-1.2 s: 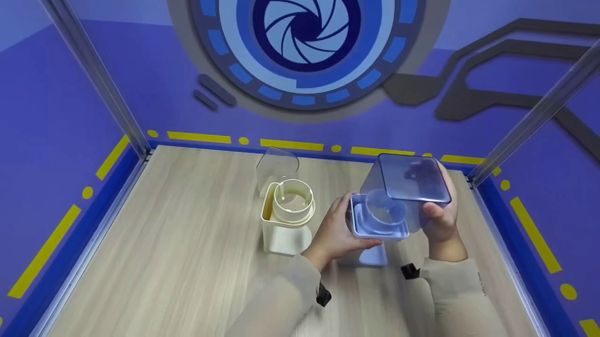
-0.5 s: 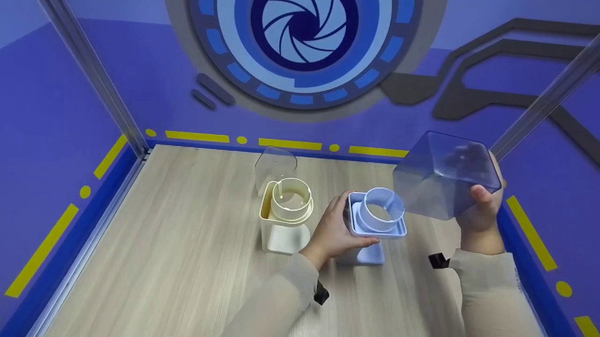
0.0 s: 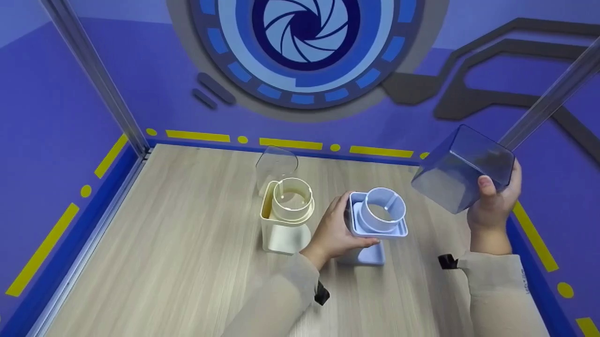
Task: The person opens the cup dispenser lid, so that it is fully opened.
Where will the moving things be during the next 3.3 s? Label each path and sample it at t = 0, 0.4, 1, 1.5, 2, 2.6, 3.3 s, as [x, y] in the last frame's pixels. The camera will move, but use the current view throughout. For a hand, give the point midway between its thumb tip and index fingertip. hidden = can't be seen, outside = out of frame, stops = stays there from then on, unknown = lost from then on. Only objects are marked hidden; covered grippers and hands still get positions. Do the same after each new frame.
translucent blue dispenser lid: [463, 168] [454, 172] [429, 188] [422, 194] stops
right hand: [491, 166] [477, 173] [448, 191] [437, 200] [434, 203] [434, 206] unknown

